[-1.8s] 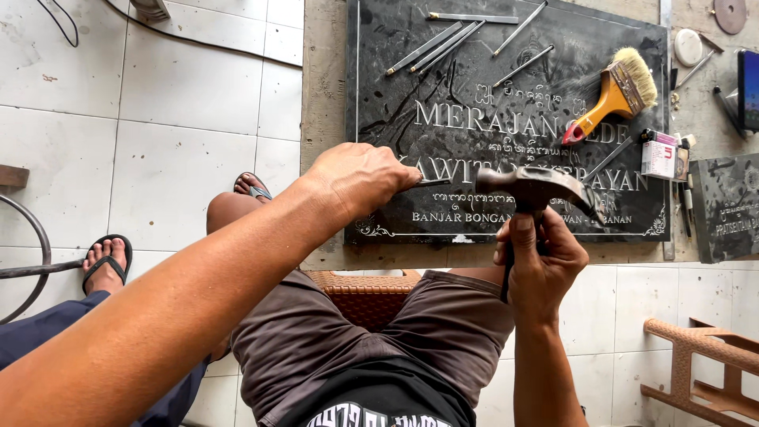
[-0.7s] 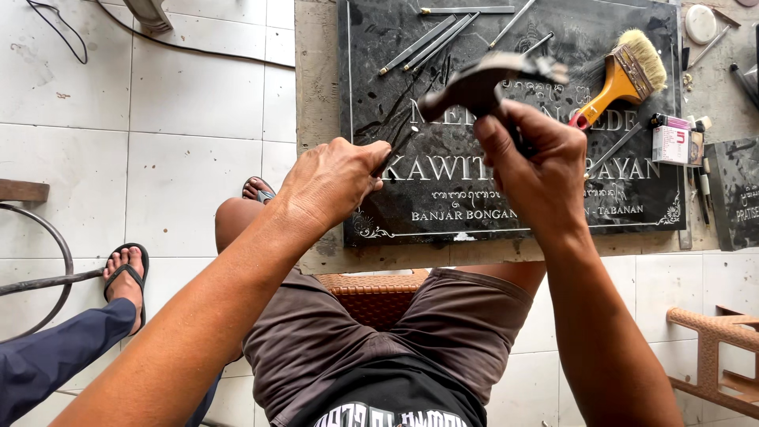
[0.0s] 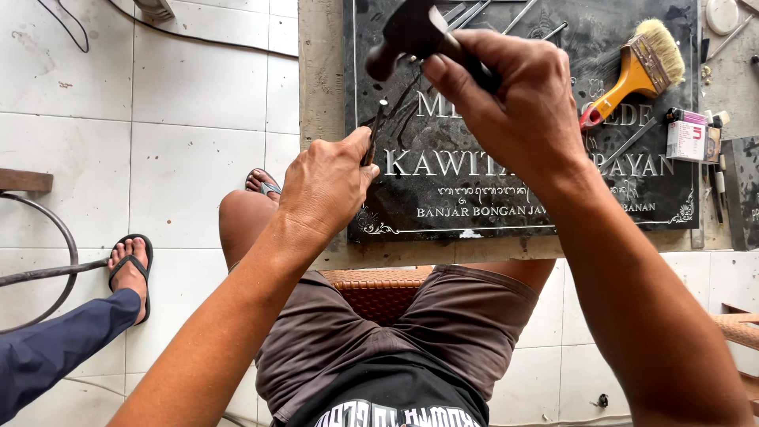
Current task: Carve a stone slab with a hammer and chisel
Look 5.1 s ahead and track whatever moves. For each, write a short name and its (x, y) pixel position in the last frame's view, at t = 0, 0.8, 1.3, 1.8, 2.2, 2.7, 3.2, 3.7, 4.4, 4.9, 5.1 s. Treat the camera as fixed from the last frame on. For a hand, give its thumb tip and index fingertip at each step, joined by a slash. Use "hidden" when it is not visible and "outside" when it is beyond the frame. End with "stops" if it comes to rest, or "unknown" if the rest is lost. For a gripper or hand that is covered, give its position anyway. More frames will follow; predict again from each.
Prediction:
claw hammer: (457, 53) (453, 73) (488, 70) (474, 65) (438, 60) (376, 63) (317, 102) (351, 91) (438, 57) (389, 75) (387, 72)
thin steel chisel: (374, 133) (376, 139) (393, 138) (388, 137) (370, 136) (339, 146) (317, 169) (295, 148) (359, 134) (338, 149) (336, 149)
left hand: (375, 172)/(358, 160) (372, 170)/(365, 154) (380, 178)/(373, 162) (373, 177)/(368, 170) (369, 178)/(363, 170) (361, 182)/(348, 173) (349, 185)/(332, 183) (334, 164)/(317, 158) (372, 165)/(356, 155) (362, 164)/(351, 164) (363, 166)/(351, 167)
right hand: (426, 74)/(426, 67) (432, 86)/(433, 65) (470, 89)/(469, 79) (457, 91)/(458, 77) (418, 74)/(417, 60) (345, 90)/(347, 67) (271, 121)/(291, 93) (308, 114)/(312, 72) (404, 70)/(406, 54) (330, 77)/(355, 62) (329, 79)/(370, 77)

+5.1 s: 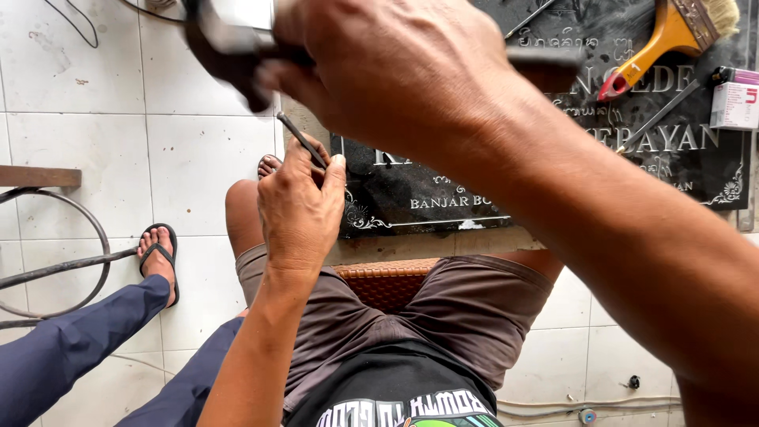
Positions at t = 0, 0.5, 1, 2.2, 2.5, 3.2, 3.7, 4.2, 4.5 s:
claw hammer: (332, 59) (353, 56) (399, 46) (380, 184) (344, 175) (282, 175) (348, 70) (456, 66) (483, 71)
thin steel chisel: (306, 144) (312, 141) (337, 135) (289, 188) (295, 188) (310, 160) (320, 140) (370, 134) (387, 129)
left hand: (338, 160)/(324, 163) (342, 160)/(329, 160) (354, 160)/(337, 157) (318, 184)/(302, 171) (326, 185)/(305, 168) (318, 193)/(310, 201) (349, 169)/(337, 160) (362, 168)/(361, 161) (362, 162)/(371, 162)
right hand: (262, 74)/(314, 67) (289, 72)/(318, 52) (336, 57)/(353, 34) (338, 206)/(341, 158) (298, 206)/(291, 148) (224, 206)/(257, 165) (297, 89)/(303, 54) (421, 79)/(423, 61) (457, 92)/(457, 73)

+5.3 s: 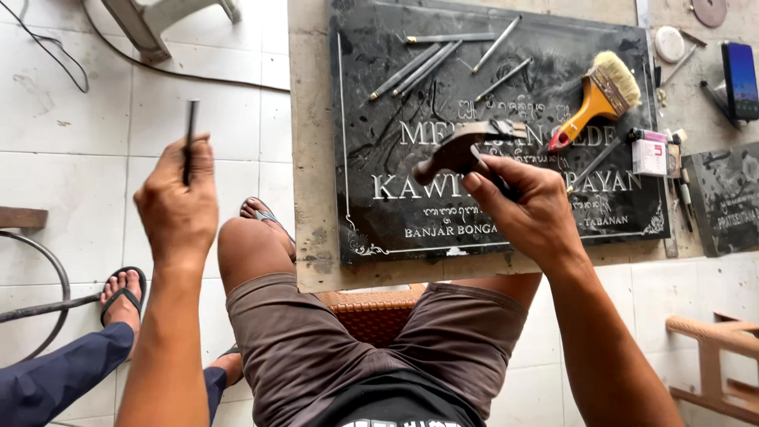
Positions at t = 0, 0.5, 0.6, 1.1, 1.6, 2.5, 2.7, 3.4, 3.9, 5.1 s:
claw hammer: (486, 166) (455, 213) (448, 224) (411, 213) (461, 168) (457, 161) (416, 206) (360, 242) (351, 210) (467, 126)
thin steel chisel: (190, 142) (307, 195) (313, 200) (298, 198) (306, 198) (322, 196) (310, 234) hidden hidden (320, 159)
left hand: (198, 145)/(201, 138) (335, 198)/(321, 199) (343, 204)/(328, 206) (339, 221)/(317, 186) (372, 210)/(364, 188) (358, 201)/(344, 197) (341, 223)/(325, 222) (332, 245)/(322, 242) (318, 229)/(313, 239) (341, 194)/(340, 186)
right hand: (468, 177)/(463, 167) (441, 227)/(443, 205) (420, 241)/(428, 218) (383, 231)/(378, 188) (437, 199)/(439, 163) (439, 173)/(442, 140) (391, 223)/(390, 193) (345, 242)/(306, 233) (319, 217)/(305, 184) (444, 148)/(450, 114)

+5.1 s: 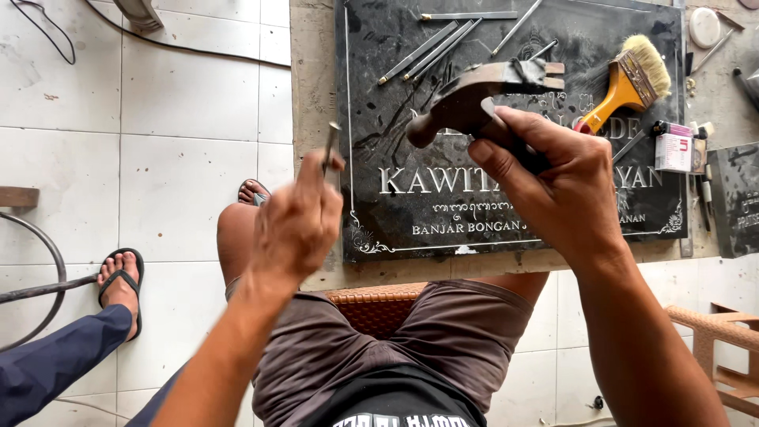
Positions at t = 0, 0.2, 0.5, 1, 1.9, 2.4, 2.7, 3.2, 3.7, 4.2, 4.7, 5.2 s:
claw hammer: (498, 126) (468, 144) (429, 158) (379, 171) (398, 119) (414, 112) (422, 90) (422, 84) (433, 87) (411, 144) (403, 156) (451, 128)
thin steel chisel: (328, 154) (279, 186) (304, 219) (315, 204) (332, 181) (340, 176) (336, 175) (347, 167) (341, 165) (339, 191) (328, 199) (426, 286)
left hand: (351, 193)/(350, 183) (311, 179)/(300, 183) (343, 215)/(331, 209) (335, 229)/(321, 212) (358, 194)/(345, 188) (363, 190)/(347, 178) (361, 192)/(347, 179) (368, 190)/(353, 184) (365, 190)/(352, 183) (363, 199)/(352, 196) (357, 203)/(342, 201) (396, 283)/(394, 282)
right hand: (470, 150)/(479, 111) (449, 168)/(452, 127) (403, 171)/(397, 130) (334, 192)/(323, 151) (354, 122)/(368, 108) (384, 118)/(381, 95) (393, 105)/(392, 88) (394, 106)/(393, 93) (398, 100)/(395, 85) (371, 153)/(373, 121) (365, 169)/(361, 120) (437, 151)/(429, 135)

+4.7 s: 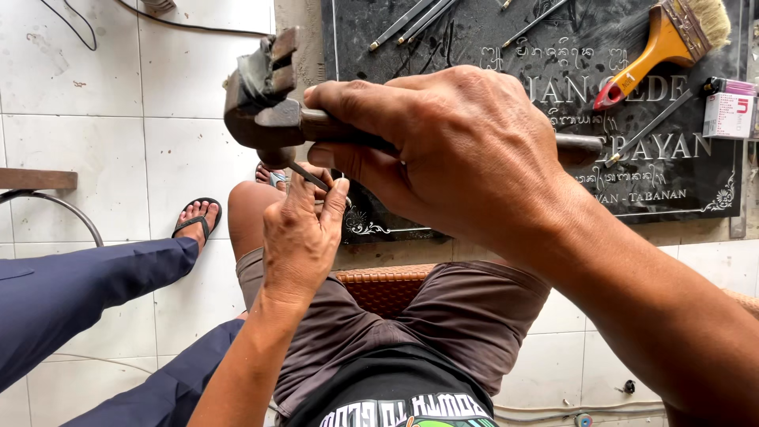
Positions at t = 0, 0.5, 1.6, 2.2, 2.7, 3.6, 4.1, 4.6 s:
claw hammer: (362, 130) (441, 97) (430, 181) (322, 172) (327, 146) (460, 78) (537, 164) (574, 187)
thin steel chisel: (313, 179) (424, 270) (295, 201) hidden hidden (374, 224) hidden hidden
left hand: (344, 184)/(327, 182) (392, 266)/(390, 265) (337, 197)/(320, 193) (333, 177)/(332, 181) (325, 196)/(313, 205) (348, 233)/(370, 197) (449, 223)/(442, 222) (435, 196)/(418, 210)
right hand: (315, 146)/(313, 90) (424, 124)/(418, 107) (406, 206)/(409, 168) (289, 189)/(286, 163) (262, 155)/(301, 143) (435, 108)/(433, 82) (520, 174)/(513, 182) (561, 187)/(548, 198)

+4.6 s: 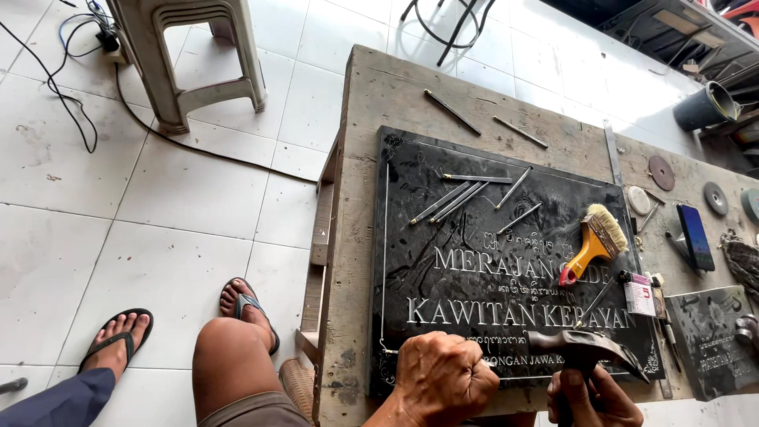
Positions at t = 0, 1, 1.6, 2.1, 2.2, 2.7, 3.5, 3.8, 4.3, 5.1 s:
claw hammer: (579, 365) (539, 326) (487, 253) (511, 254) (531, 279) (548, 337) (536, 309) (526, 281) (484, 265) (438, 311)
thin steel chisel: hidden hidden (418, 283) (448, 341) (445, 337) (429, 318) (440, 313) (433, 306) (408, 300) (361, 331)
left hand: (475, 363)/(457, 374) (460, 322)/(449, 344) (417, 296)/(422, 310) (443, 332)/(436, 332) (366, 308)/(353, 310) (402, 336)/(413, 317) (405, 319)/(418, 329) (404, 316)/(413, 321) (400, 333)/(396, 322) (385, 337)/(374, 341)
right hand: (570, 365)/(558, 371) (536, 326)/(526, 330) (475, 268)/(469, 254) (496, 274)/(491, 256) (517, 298)/(510, 275) (535, 342)/(535, 333) (520, 312)/(520, 304) (506, 291)/(505, 281) (472, 279)/(468, 261) (405, 327)/(406, 288)

